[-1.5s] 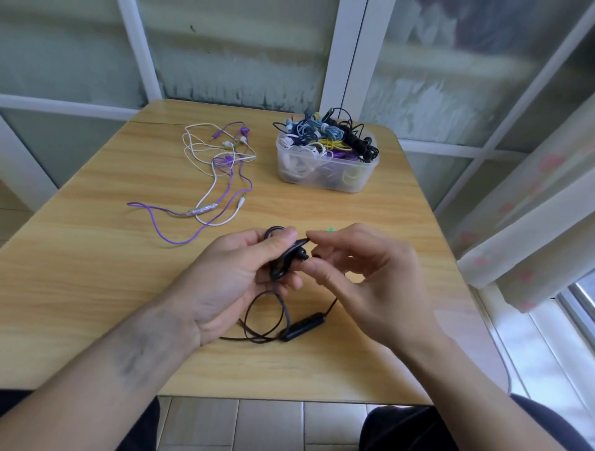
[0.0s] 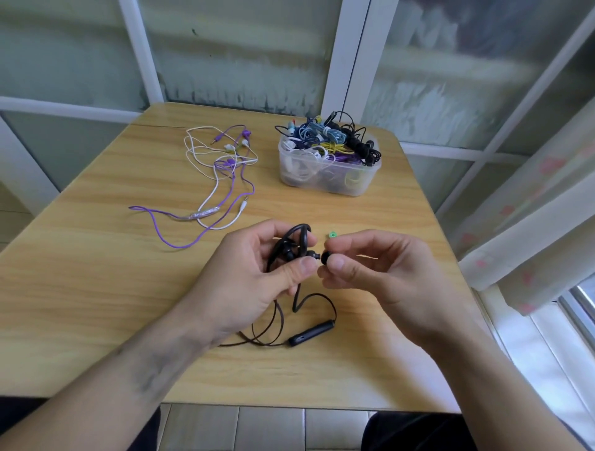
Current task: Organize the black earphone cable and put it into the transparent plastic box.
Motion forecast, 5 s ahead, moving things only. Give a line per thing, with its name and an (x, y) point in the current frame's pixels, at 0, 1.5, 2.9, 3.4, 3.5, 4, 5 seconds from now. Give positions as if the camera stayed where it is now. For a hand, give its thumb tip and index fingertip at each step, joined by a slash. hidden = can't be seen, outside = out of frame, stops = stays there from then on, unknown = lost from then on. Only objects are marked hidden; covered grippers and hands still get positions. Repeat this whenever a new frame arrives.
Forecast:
black ear-hook earphones: (294, 284) (299, 298) (300, 294) (286, 278) (285, 278) (284, 281) (286, 299)
black ear tip: (325, 258) (322, 279) (319, 279) (314, 256) (314, 254) (316, 254) (315, 283)
left hand: (316, 265)/(317, 242) (316, 285)/(320, 270) (306, 274)/(301, 272) (307, 253)/(293, 249) (308, 251)/(293, 247) (307, 254)/(295, 248) (306, 283)/(293, 276)
right hand: (333, 264)/(327, 250) (331, 282)/(322, 273) (321, 281)/(319, 271) (321, 262)/(319, 250) (320, 261)/(316, 249) (324, 260)/(319, 249) (320, 288)/(314, 277)

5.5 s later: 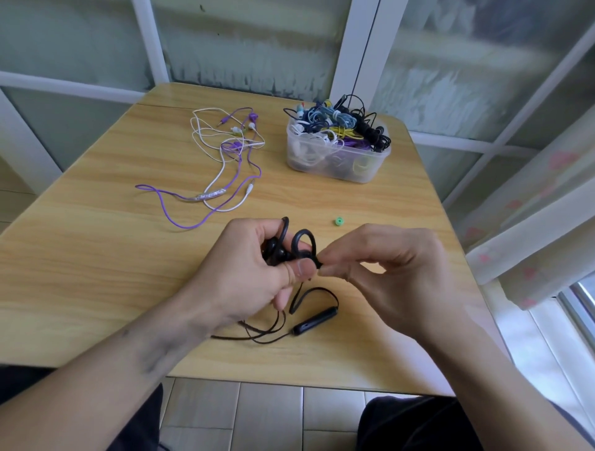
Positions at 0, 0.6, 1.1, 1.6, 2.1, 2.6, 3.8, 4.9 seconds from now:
black ear-hook earphones: (295, 284) (303, 280) (306, 282) (305, 282) (316, 231) (324, 148) (340, 107) (329, 112)
purple earphones: (205, 196) (205, 196) (205, 196) (205, 196) (205, 196) (205, 196) (205, 196) (235, 175)
black ear tip: (318, 264) (324, 249) (326, 255) hidden hidden hidden hidden hidden
left hand: (310, 263)/(305, 254) (321, 257)/(318, 261) (325, 258)/(321, 268) (317, 258)/(308, 255) (338, 164)/(341, 175) (351, 88)/(343, 101) (345, 99)/(338, 84) (261, 192)/(222, 160)
right hand: (320, 264)/(320, 259) (320, 264)/(320, 239) (329, 261)/(325, 242) (324, 250)/(317, 254) (283, 339)/(291, 252) (363, 151)/(367, 160) (360, 105)/(359, 95) (371, 79)/(353, 69)

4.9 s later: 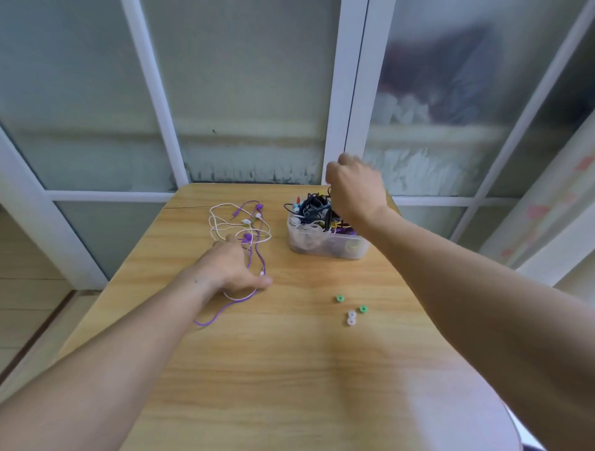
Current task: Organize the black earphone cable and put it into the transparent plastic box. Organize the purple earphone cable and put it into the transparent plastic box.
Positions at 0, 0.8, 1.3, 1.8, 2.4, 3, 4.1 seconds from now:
black ear-hook earphones: (320, 206) (332, 206) stops
purple earphones: (249, 274) (200, 312) (159, 254) (202, 285) (133, 217) (185, 299) (219, 320)
white earphones: (236, 231) (230, 262) (244, 218) (249, 277) (269, 285) stops
left hand: (270, 279)/(237, 253) (198, 316)/(194, 318) (150, 259)/(147, 263) (214, 268)/(224, 256) (238, 149)/(214, 145) (189, 303)/(215, 259) (238, 251)/(231, 251)
right hand: (350, 182)/(335, 175) (267, 236)/(268, 245) (324, 137)/(318, 145) (296, 205)/(300, 218) (184, 261)/(193, 230) (285, 239)/(292, 276) (264, 298)/(276, 302)

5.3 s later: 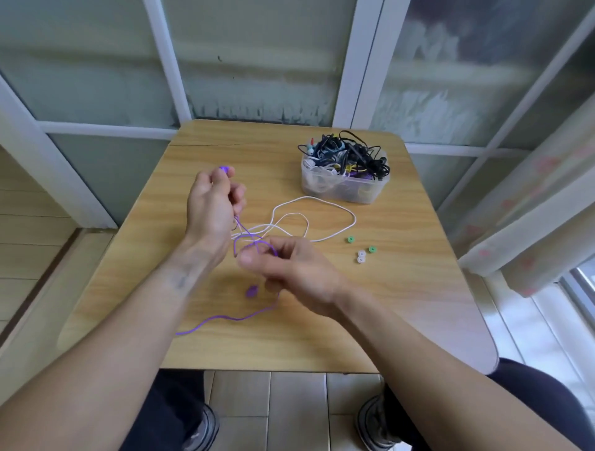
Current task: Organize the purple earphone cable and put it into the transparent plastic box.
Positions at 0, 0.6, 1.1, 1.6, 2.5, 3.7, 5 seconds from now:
purple earphones: (245, 265) (286, 263) (255, 261) (262, 269) (260, 272) (263, 272) (267, 272)
left hand: (218, 171)/(231, 176) (271, 195)/(282, 203) (336, 237)/(341, 237) (324, 242)/(331, 247) (325, 252)/(334, 258) (333, 250)/(339, 251) (338, 259)/(341, 257)
right hand: (237, 253)/(244, 263) (327, 218)/(314, 238) (334, 281)/(331, 281) (344, 268)/(334, 265) (327, 265)/(337, 261) (350, 258)/(349, 257) (354, 263)/(348, 260)

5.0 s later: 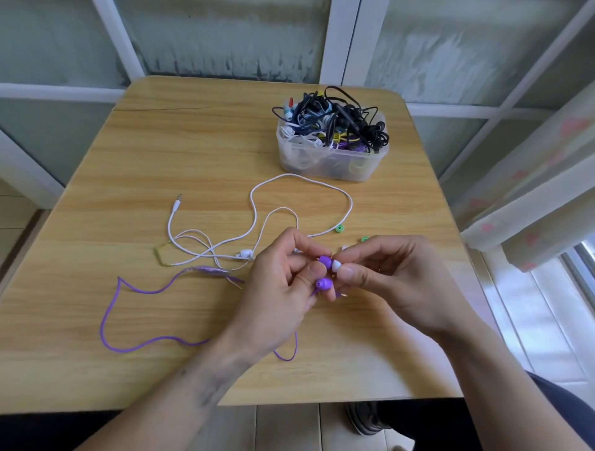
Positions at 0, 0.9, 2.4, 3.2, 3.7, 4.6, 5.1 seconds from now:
white ear tip: (336, 266) (334, 282) (336, 281) (336, 284) (326, 266) (314, 253) (307, 244)
left hand: (322, 262)/(325, 261) (324, 282)/(323, 279) (312, 314)/(326, 277) (321, 310)/(325, 283) (316, 274)/(315, 265) (302, 263)/(310, 253) (305, 253)/(313, 243)
right hand: (341, 270)/(335, 264) (338, 287)/(332, 280) (339, 286)/(336, 276) (338, 291)/(337, 279) (326, 274)/(325, 264) (327, 264)/(315, 240) (346, 254)/(342, 249)

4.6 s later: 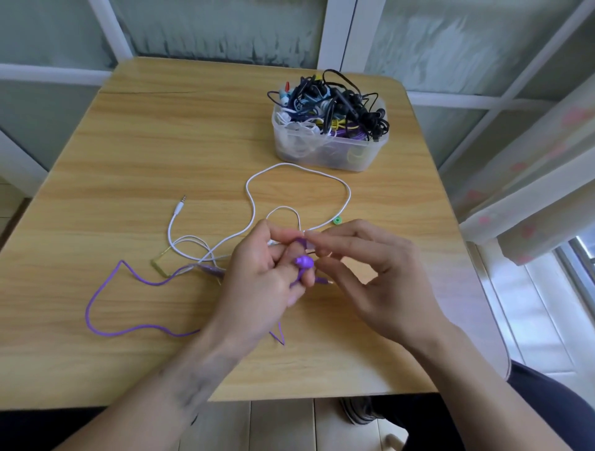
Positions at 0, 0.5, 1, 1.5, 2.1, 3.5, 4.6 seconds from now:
purple earphones: (225, 276) (224, 274) (219, 272) (218, 271) (216, 271) (208, 276) (211, 276)
white ear tip: (310, 245) (303, 235) (312, 233) (306, 243) (298, 256) (288, 258) hidden
white ear tip: hidden hidden (343, 236) (333, 246) (332, 254) (314, 256) (316, 266)
left hand: (297, 255)/(305, 245) (301, 245)/(309, 234) (329, 258)/(321, 221) (325, 256)/(328, 236) (326, 265)/(316, 250) (312, 265)/(298, 257) (310, 260)/(300, 265)
right hand: (323, 256)/(311, 232) (343, 247)/(339, 241) (343, 250)/(342, 231) (332, 258)/(330, 239) (338, 262)/(332, 250) (315, 263)/(320, 258) (319, 272)/(315, 264)

